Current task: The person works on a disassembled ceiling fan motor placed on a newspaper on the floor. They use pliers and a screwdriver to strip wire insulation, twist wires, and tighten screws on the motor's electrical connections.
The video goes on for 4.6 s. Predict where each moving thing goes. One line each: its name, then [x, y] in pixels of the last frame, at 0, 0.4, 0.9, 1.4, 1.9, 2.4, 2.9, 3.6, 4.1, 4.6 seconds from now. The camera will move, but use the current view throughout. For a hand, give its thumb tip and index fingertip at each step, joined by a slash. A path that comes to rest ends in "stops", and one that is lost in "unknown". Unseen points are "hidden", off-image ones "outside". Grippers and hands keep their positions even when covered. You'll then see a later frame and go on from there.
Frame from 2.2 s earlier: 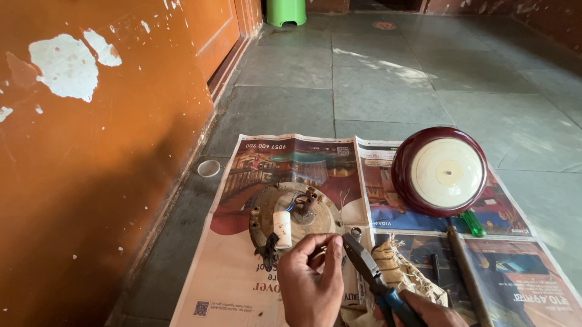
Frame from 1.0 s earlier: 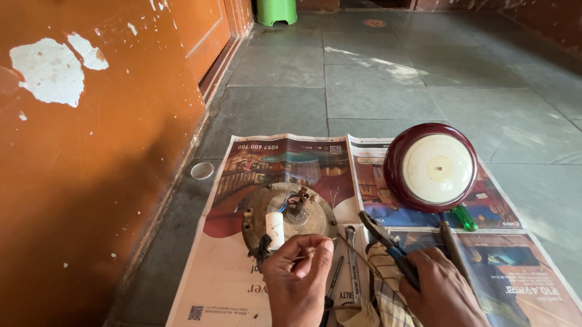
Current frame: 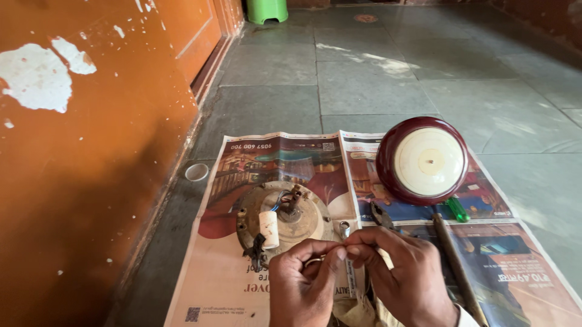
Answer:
thin reddish wire: [340, 247] [331, 253] [342, 250] [344, 250] [347, 250] [349, 256] [345, 257] [353, 268] [345, 255] [345, 273]
left hand: [341, 251]/[345, 250] [339, 255]/[342, 253] [342, 255]/[343, 256] [341, 256]/[340, 252] [342, 256]/[343, 254] [346, 259]/[347, 256] [345, 260]/[344, 257] [346, 266]/[348, 262] [341, 261]/[340, 259] [339, 277]/[338, 265]
right hand: [358, 246]/[356, 235] [353, 241]/[351, 252] [352, 251]/[354, 243] [358, 239]/[354, 259] [358, 250]/[359, 242] [358, 254]/[360, 258] [363, 261]/[363, 246] [372, 265]/[373, 277] [357, 262]/[359, 253] [361, 269]/[353, 273]

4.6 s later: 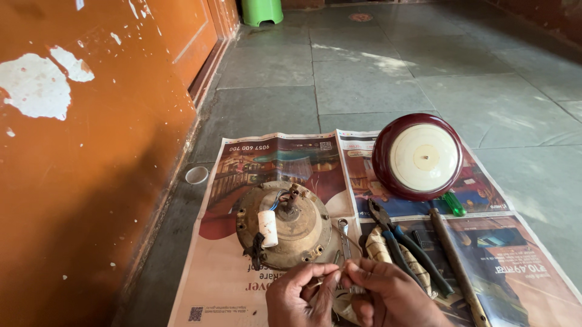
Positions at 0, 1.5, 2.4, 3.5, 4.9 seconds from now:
thin reddish wire: [340, 270] [342, 261] [344, 255] [351, 269] [340, 269]
left hand: [333, 274]/[332, 263] [339, 263]/[342, 264] [336, 259]/[340, 262] [347, 269]/[348, 274] [339, 293]/[331, 255]
right hand: [355, 266]/[348, 270] [358, 258]/[347, 267] [361, 246]/[349, 247] [363, 264]/[355, 265] [367, 254]/[358, 255]

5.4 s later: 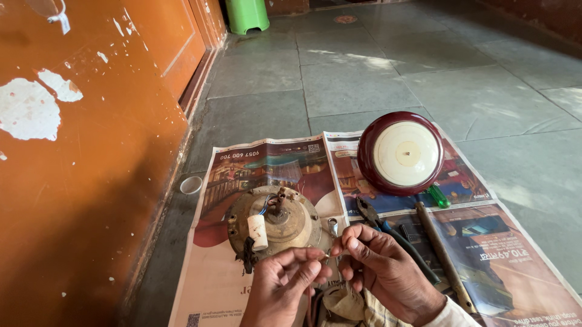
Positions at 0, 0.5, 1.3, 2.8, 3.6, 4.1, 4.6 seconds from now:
thin reddish wire: [326, 258] [330, 263] [327, 257] [328, 264] [328, 277] [323, 271] [334, 257]
left hand: [316, 262]/[320, 257] [324, 254]/[319, 262] [314, 255]/[315, 244] [320, 264]/[320, 265] [312, 280]/[308, 282] [312, 274]/[307, 279] [306, 251]/[309, 246]
right hand: [354, 238]/[345, 243] [334, 266]/[328, 248] [334, 257]/[333, 247] [334, 264]/[331, 249] [335, 278]/[337, 273] [331, 269]/[336, 266] [334, 259]/[335, 244]

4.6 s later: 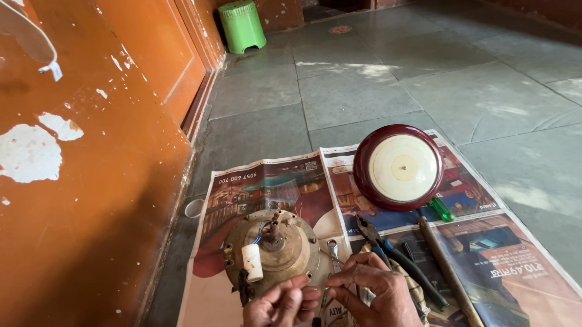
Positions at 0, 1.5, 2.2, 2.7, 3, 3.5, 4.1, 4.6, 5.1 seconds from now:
thin reddish wire: [325, 298] [329, 272] [310, 266] [291, 269] [294, 276] [273, 292] stops
small black screwdriver: [407, 252] [407, 252] [407, 252] [407, 252] [407, 252] [407, 252] [407, 252] [370, 245] [329, 237]
checked cream cloth: [402, 286] [402, 286] [402, 286] [402, 286] [402, 286] [402, 286] [385, 305] [381, 293] [381, 293]
small wire terminal block: [284, 217] [282, 217] [276, 237] [274, 240] [279, 245] [280, 242] [281, 241] [281, 244] [275, 243]
left hand: [300, 285]/[305, 278] [286, 220]/[268, 195] [282, 242]/[267, 195] [277, 248]/[268, 209] [279, 248]/[268, 214] [278, 247]/[270, 219] [278, 249]/[270, 219] [280, 249]/[270, 219] [273, 251]/[268, 218]
right hand: [329, 294]/[329, 278] [346, 263]/[343, 262] [329, 249]/[327, 251] [307, 257]/[312, 243] [319, 249]/[318, 244] [369, 273]/[366, 258] outside/[352, 320] [406, 249]/[412, 242] [348, 238]/[351, 231]

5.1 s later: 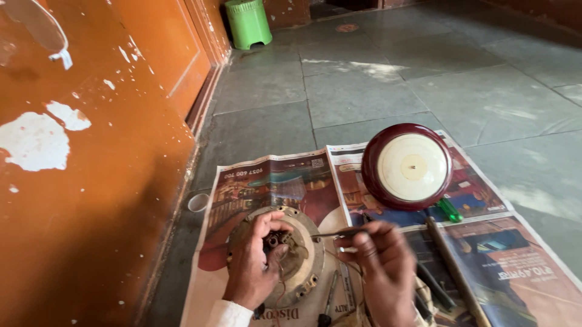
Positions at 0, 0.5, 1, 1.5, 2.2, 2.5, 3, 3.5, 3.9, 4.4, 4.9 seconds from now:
small black screwdriver: [339, 234] [317, 240] [319, 245] [317, 247] [305, 233] [316, 227] [346, 239] [337, 235] [330, 232] [321, 228] [333, 199]
checked cream cloth: [400, 304] [400, 304] [400, 304] [400, 304] [400, 304] [400, 304] [400, 304] [400, 304] [391, 279] [376, 297] [376, 297]
left hand: [284, 246]/[280, 214] [284, 246]/[281, 217] [286, 245]/[280, 217] [285, 245]/[280, 219] [285, 247]/[278, 217] [283, 248]/[275, 218] [286, 248]/[272, 218] [286, 249]/[273, 217] [285, 248]/[275, 218] [289, 250]/[279, 217] [298, 244]/[278, 208]
right hand: [361, 235]/[364, 228] [333, 245]/[337, 242] [332, 253]/[331, 254] [340, 252]/[345, 250] [294, 235]/[297, 233] [300, 233]/[300, 223] [332, 240]/[341, 244] [360, 305]/[368, 287] [360, 287]/[360, 278] [297, 245]/[297, 234] [328, 207]/[322, 195]

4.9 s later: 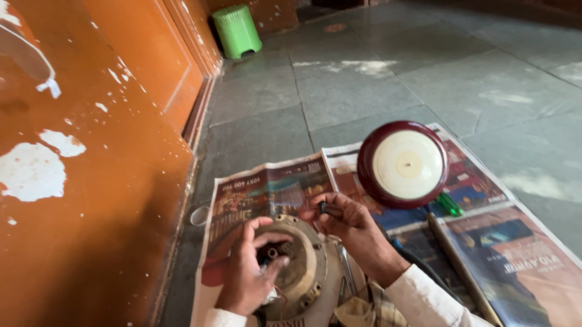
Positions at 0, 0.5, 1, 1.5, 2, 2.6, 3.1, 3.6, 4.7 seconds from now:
small black screwdriver: [326, 209] [287, 206] [281, 210] [278, 217] [280, 219] [282, 220] [278, 219] [286, 219] [287, 217]
small wire terminal block: [285, 249] [281, 250] [282, 252] hidden hidden hidden hidden [286, 261] [287, 265]
left hand: [293, 258]/[270, 223] [284, 260]/[269, 221] [287, 255]/[267, 215] [256, 225]/[277, 224] [277, 235]/[276, 220] [264, 225]/[277, 224] [244, 217]/[276, 224] [246, 218]/[275, 227] [267, 236]/[271, 227]
right hand: [321, 217]/[314, 205] [291, 200]/[290, 184] [286, 206]/[283, 194] [278, 222]/[279, 207] [281, 222]/[278, 209] [286, 222]/[279, 209] [281, 217]/[276, 206] [285, 214]/[283, 204] [287, 213]/[283, 196]

